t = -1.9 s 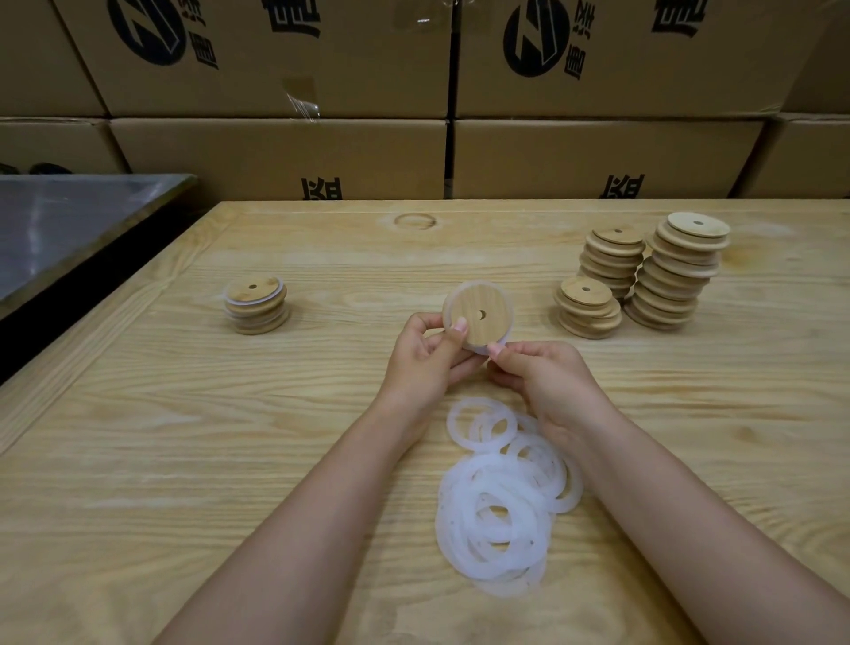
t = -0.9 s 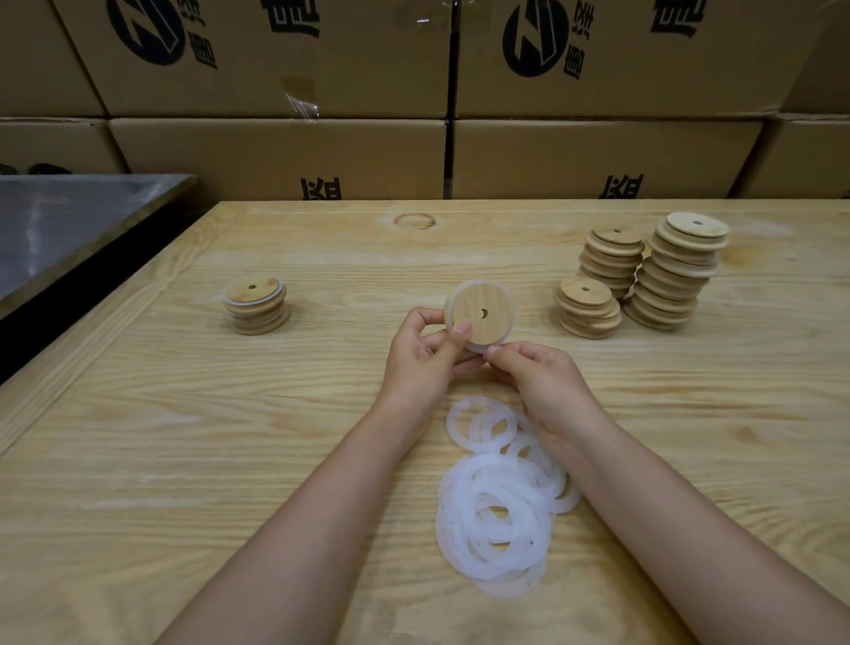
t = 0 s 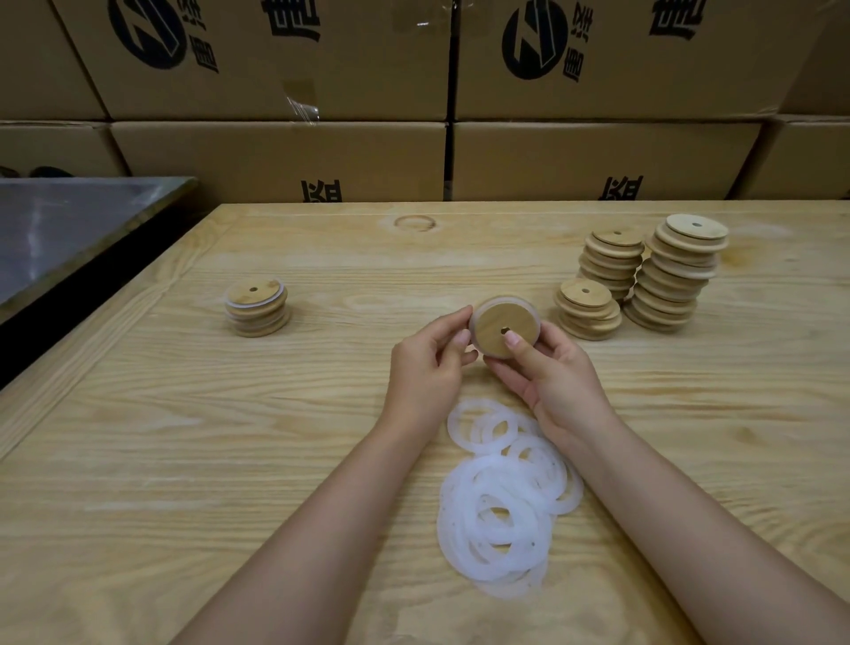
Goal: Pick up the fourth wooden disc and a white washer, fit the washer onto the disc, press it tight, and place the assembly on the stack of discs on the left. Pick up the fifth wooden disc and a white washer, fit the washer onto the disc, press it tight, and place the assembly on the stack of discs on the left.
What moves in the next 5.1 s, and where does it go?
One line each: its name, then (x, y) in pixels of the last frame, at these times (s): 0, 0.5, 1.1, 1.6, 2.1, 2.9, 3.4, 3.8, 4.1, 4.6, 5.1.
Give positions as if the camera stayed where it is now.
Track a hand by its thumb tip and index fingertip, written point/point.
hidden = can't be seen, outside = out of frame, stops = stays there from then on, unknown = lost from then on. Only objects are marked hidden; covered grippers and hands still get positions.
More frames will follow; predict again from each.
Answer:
wooden disc with white washer: (505, 328) (509, 323) (498, 330) (496, 335) (474, 332) (252, 282) stops
wooden disc: (584, 294) (584, 294) (584, 294) (584, 294) (584, 294) (584, 294) (584, 294) (584, 294) (584, 294) (585, 306) (474, 332)
left hand: (462, 334)/(469, 306) (474, 335)/(473, 319) (457, 331)/(467, 341) (493, 357)/(471, 309) (496, 353)/(465, 316) (278, 286)/(218, 276) (298, 280)/(227, 257) (427, 342)/(409, 318) (418, 350)/(420, 330) (420, 334)/(429, 332) (463, 324)/(478, 335)
right hand: (503, 336)/(502, 320) (506, 330)/(511, 315) (498, 338)/(493, 323) (520, 320)/(509, 309) (507, 323)/(492, 323) (497, 330)/(479, 339) (498, 329)/(480, 339) (522, 330)/(515, 319) (579, 344)/(601, 286) (600, 329)/(605, 303) (498, 362)/(496, 338)

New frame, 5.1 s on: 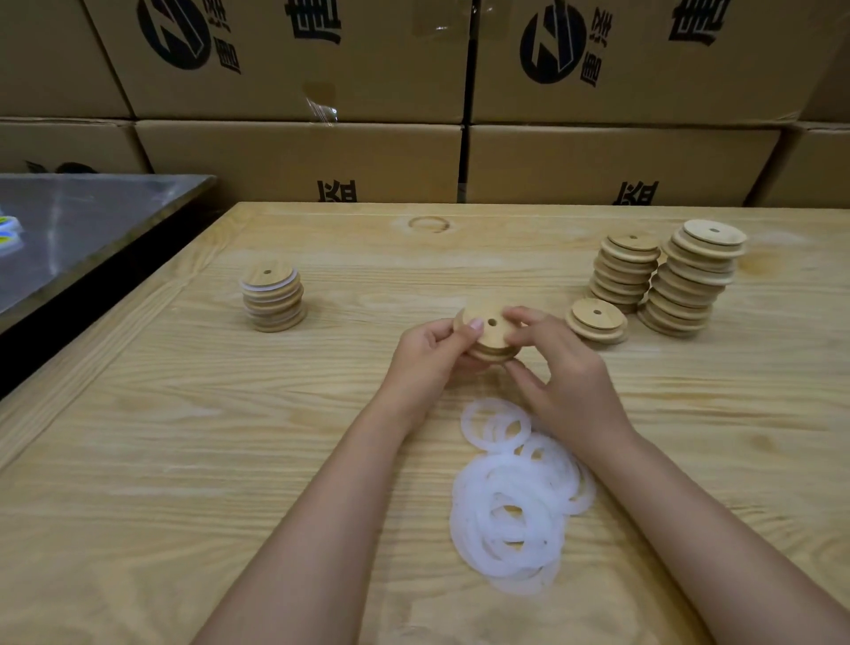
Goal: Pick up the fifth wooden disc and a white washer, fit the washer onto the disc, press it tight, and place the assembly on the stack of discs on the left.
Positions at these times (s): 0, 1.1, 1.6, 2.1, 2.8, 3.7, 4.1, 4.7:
wooden disc: (490, 331) (495, 344) (502, 352) (504, 353) (503, 349) stops
white ring washer: (495, 424) (506, 359) (506, 354) (505, 354) (502, 350) stops
left hand: (478, 324)/(492, 335) (484, 354)/(490, 314) (494, 339)/(478, 336) (486, 334)/(483, 339) (477, 336)/(475, 340) (472, 334)/(473, 339) (471, 338)/(473, 341) (464, 334)/(468, 338)
right hand: (512, 362)/(510, 338) (517, 337)/(526, 338) (517, 333)/(523, 332) (520, 331)/(523, 332) (524, 334)/(526, 338) (522, 333)/(523, 338) (524, 334)/(523, 340) (520, 344)/(522, 347)

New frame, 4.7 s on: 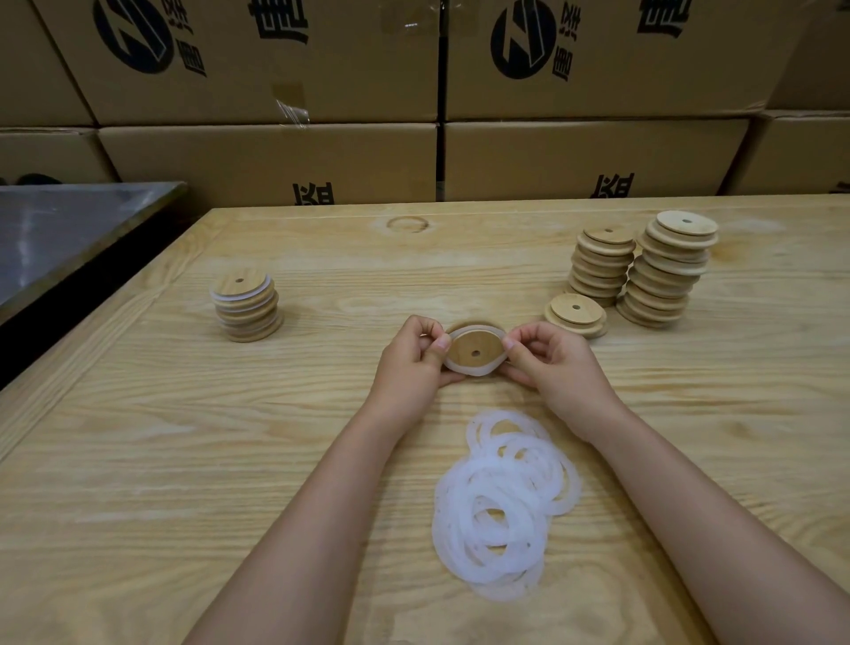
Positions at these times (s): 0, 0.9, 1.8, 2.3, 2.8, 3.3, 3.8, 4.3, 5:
wooden disc: (475, 348) (465, 348) (461, 337) (457, 332) (455, 331) (463, 326) (457, 327) (458, 323) (453, 336)
white ring washer: (475, 350) (465, 348) (461, 337) (457, 332) (455, 331) (463, 326) (457, 327) (458, 323) (453, 337)
left hand: (443, 335)/(446, 340) (455, 333)/(456, 329) (444, 323)/(447, 325) (444, 317)/(446, 318) (435, 317)/(439, 319) (452, 318)/(446, 315) (448, 323)/(437, 319) (449, 323)/(445, 321) (449, 319)/(455, 337)
right hand: (500, 343)/(501, 347) (495, 345)/(493, 349) (484, 350)/(486, 356) (485, 345)/(480, 363) (479, 353)/(480, 365) (489, 343)/(483, 352) (480, 347)/(477, 358) (486, 340)/(480, 353) (479, 350)/(480, 356)

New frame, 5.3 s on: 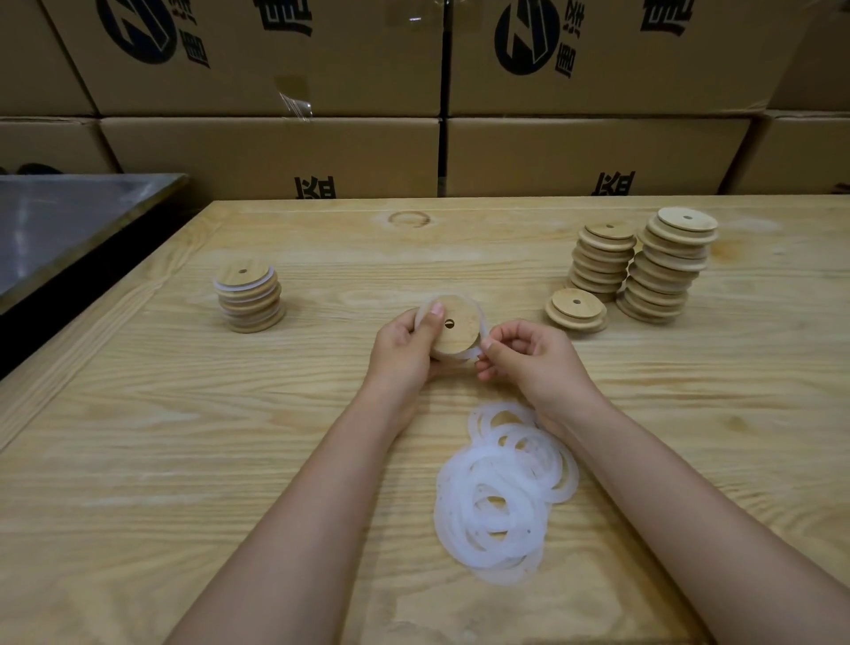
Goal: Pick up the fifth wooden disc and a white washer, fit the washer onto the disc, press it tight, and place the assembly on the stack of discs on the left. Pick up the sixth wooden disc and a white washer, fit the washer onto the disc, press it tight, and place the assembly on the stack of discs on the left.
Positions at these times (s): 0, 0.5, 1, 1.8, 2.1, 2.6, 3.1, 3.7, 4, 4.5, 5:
wooden disc: (450, 326) (452, 323) (452, 323) (454, 322) (454, 318) (493, 317) (504, 312) (483, 321) (478, 322) (445, 328) (323, 330)
white ring washer: (450, 327) (452, 323) (452, 323) (454, 323) (454, 318) (491, 319) (505, 312) (483, 325) (478, 325) (446, 331) (325, 335)
left hand: (440, 307)/(458, 319) (441, 304)/(455, 313) (440, 303)/(456, 311) (442, 299)/(456, 309) (441, 296)/(455, 311) (449, 319)/(462, 306) (470, 334)/(485, 317) (465, 321)/(462, 302) (466, 322)/(457, 301) (481, 339)/(443, 289) (356, 324)/(308, 311)
right hand: (479, 342)/(481, 346) (468, 347)/(468, 354) (469, 346)/(469, 366) (460, 356)/(463, 373) (459, 347)/(471, 370) (495, 327)/(488, 324) (506, 323)/(511, 318) (497, 312)/(499, 302) (502, 319)/(486, 312) (505, 312)/(482, 324) (499, 317)/(477, 334)

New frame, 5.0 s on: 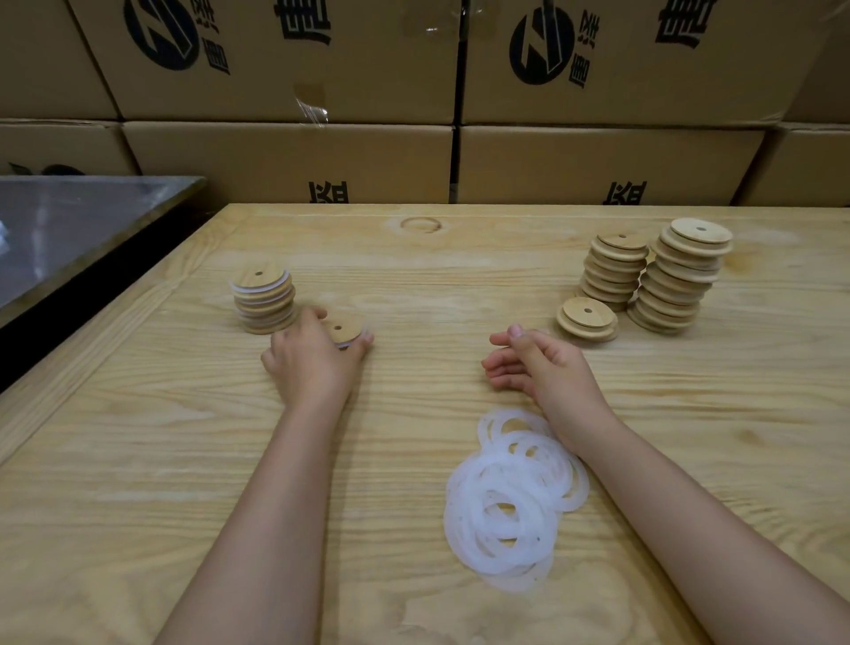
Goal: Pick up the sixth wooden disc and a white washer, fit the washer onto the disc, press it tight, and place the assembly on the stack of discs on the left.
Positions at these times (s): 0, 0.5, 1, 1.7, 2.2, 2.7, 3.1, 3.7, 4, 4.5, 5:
wooden disc: (337, 334) (314, 323) stops
white ring washer: (339, 338) (326, 332) (313, 326) stops
wooden disc: (587, 315) (587, 315) (587, 317) (547, 322) (481, 353) (471, 348) (471, 348) (476, 348) (484, 343) (495, 355) (494, 353)
white ring washer: (513, 436) (513, 436) (513, 436) (513, 436) (513, 436) (511, 438) (507, 429) (506, 399) (498, 360) stops
left hand: (368, 327)/(321, 314) (353, 331)/(339, 332) (383, 335)/(378, 317) (465, 326)/(458, 310) (473, 350)/(479, 347) (464, 340)/(471, 338) (466, 340)/(472, 337) (467, 337)/(476, 331) (477, 339)/(476, 315) (492, 347)/(476, 330) (476, 335)/(468, 339)
right hand: (510, 324)/(488, 340) (532, 330)/(514, 340) (567, 349)/(588, 313) (523, 345)/(542, 322) (470, 388)/(484, 358) (495, 429)/(495, 411) (496, 405)/(493, 406) (496, 369)/(498, 370) (508, 338)/(516, 337) (512, 331)/(517, 331) (507, 332)/(511, 329)

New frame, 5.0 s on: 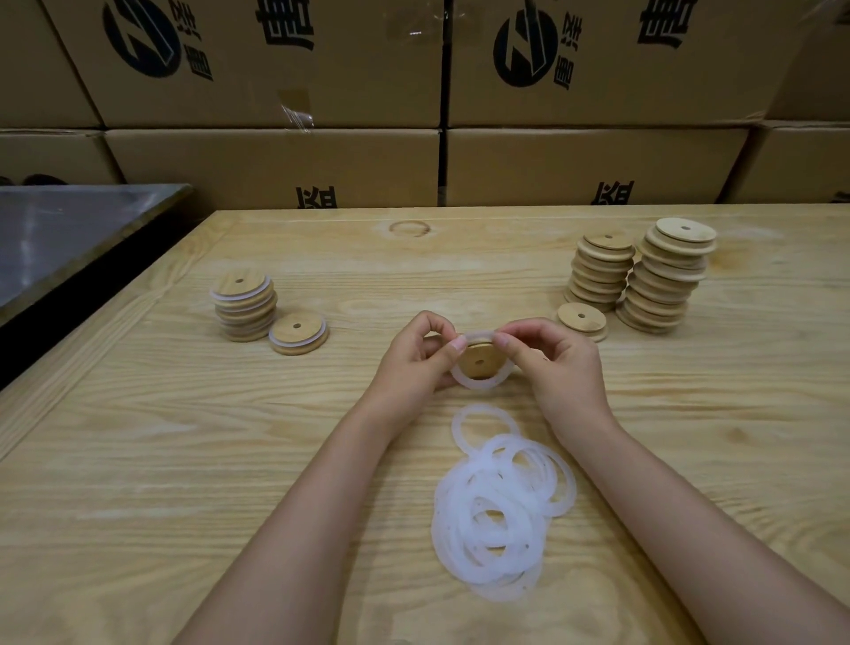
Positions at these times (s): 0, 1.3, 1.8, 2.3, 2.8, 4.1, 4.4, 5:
wooden disc: (479, 358) (476, 351) (470, 351) (465, 345) (461, 344) (459, 329) (468, 326) (460, 345)
white ring washer: (482, 360) (475, 354) (470, 354) (464, 347) (461, 344) (460, 329) (468, 326) (460, 346)
left hand: (463, 339)/(454, 344) (453, 340)/(451, 341) (455, 343)/(444, 338) (447, 337)/(433, 332) (442, 335)/(431, 331) (440, 325)/(427, 320) (456, 338)/(454, 313) (455, 336)/(459, 328)
right hand: (493, 336)/(498, 333) (503, 341)/(502, 344) (501, 344)/(499, 347) (492, 348)/(491, 353) (494, 348)/(492, 352) (486, 347)/(482, 354) (493, 341)/(494, 343) (491, 350)/(488, 354)

